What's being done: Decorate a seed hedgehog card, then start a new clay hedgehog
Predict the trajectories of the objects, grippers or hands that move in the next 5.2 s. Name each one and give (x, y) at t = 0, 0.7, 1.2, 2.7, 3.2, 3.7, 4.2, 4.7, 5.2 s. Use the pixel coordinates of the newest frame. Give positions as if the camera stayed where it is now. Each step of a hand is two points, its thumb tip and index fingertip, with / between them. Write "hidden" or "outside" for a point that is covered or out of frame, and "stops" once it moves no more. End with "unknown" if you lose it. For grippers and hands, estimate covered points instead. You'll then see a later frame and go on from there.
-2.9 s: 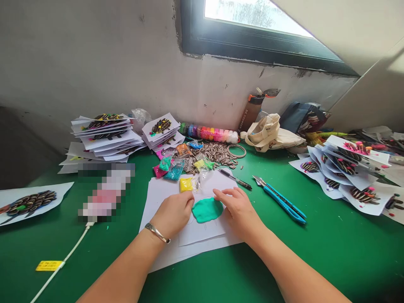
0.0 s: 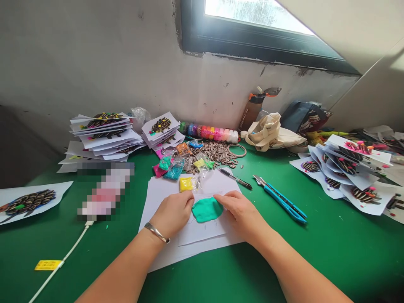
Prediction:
right hand: (233, 211)/(212, 197) (234, 208)/(214, 193) (214, 209)/(201, 196) (218, 203)/(207, 193) (219, 201)/(209, 191) (217, 203)/(204, 193) stops

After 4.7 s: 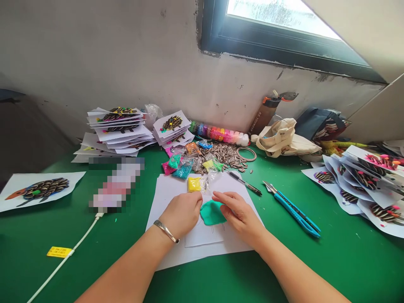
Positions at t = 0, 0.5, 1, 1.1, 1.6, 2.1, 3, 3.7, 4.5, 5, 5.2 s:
left hand: (199, 201)/(199, 210) (199, 200)/(199, 209) (199, 200)/(199, 209) (199, 200)/(199, 209) (199, 201)/(200, 209) (199, 200)/(200, 209) (195, 198)/(196, 209) (194, 199)/(198, 207) (191, 195)/(194, 204) stops
right hand: (223, 207)/(211, 194) (223, 206)/(212, 193) (218, 212)/(206, 200) (218, 211)/(208, 198) (216, 214)/(204, 202) (213, 216)/(202, 202) (214, 213)/(203, 196) (207, 218)/(195, 203) (208, 223)/(197, 207) (209, 221)/(198, 206) (205, 227)/(193, 212)

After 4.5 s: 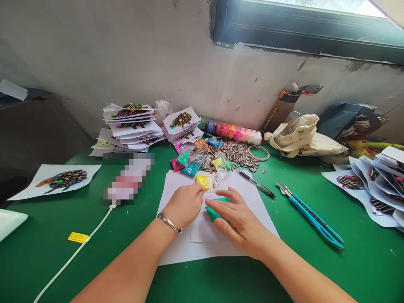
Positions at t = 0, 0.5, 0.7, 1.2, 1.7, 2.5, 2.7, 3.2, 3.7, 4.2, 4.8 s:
right hand: (216, 222)/(205, 205) (217, 220)/(206, 204) (213, 226)/(201, 210) (216, 241)/(204, 216) (214, 231)/(202, 208) (220, 237)/(206, 213) (220, 240)/(207, 217) (217, 243)/(204, 219) (219, 245)/(205, 224) (220, 237)/(209, 217) (219, 231)/(211, 204)

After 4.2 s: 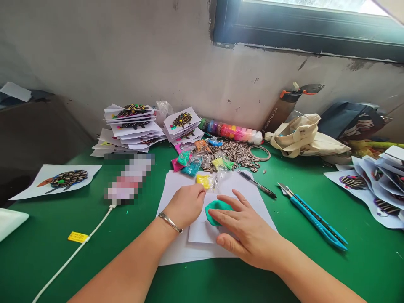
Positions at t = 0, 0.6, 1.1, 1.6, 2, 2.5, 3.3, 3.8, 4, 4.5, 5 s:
flattened teal clay: (218, 210) (217, 214) (216, 213) (223, 211) (223, 206) (217, 198) stops
small white paper card: (205, 229) (205, 229) (207, 227) (221, 228) (225, 222) (220, 215) stops
left hand: (201, 193)/(203, 203) (202, 193)/(202, 203) (202, 192)/(203, 203) (208, 194)/(211, 202) (215, 220)/(218, 192) (213, 213)/(211, 186) (210, 218)/(213, 193) (211, 218)/(210, 190) stops
right hand: (220, 237)/(209, 217) (219, 231)/(211, 204) (221, 229)/(213, 204) (237, 217)/(228, 196) (233, 218)/(225, 192) (224, 208)/(219, 187) (210, 170)/(200, 170) (210, 176)/(210, 178) (212, 173)/(213, 177) (220, 173)/(216, 177) (231, 183)/(225, 183)

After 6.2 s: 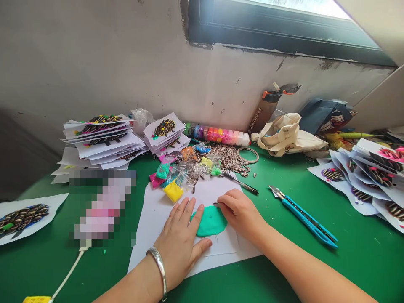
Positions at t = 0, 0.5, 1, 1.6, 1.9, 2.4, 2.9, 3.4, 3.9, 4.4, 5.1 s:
sunflower seed: (216, 204) (216, 206) (214, 206) (210, 205) (208, 205) (207, 205) (218, 207) (222, 207) (223, 210) (224, 211) (229, 213)
right hand: (222, 203)/(217, 209) (223, 204)/(219, 210) (218, 204)/(215, 210) (216, 203)/(213, 209) (214, 203)/(211, 210) (214, 202)/(212, 209) (224, 204)/(224, 214) (228, 207)/(225, 214) (230, 210)/(227, 218) (231, 212)/(227, 218) (234, 218)/(230, 223)

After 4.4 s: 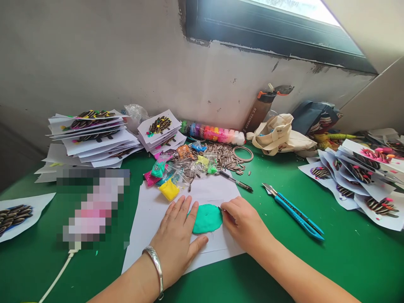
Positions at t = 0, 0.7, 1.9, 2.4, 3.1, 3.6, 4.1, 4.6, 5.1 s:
sunflower seed: (220, 209) (225, 211) (224, 222) (221, 225) (217, 229) (215, 230) (231, 201) stops
right hand: (226, 209)/(223, 216) (229, 215)/(226, 220) (230, 218)/(224, 222) (229, 221)/(222, 226) (228, 229)/(223, 233) (224, 231)/(220, 237) (239, 203)/(232, 201) (227, 242)/(219, 227) (229, 238)/(221, 221)

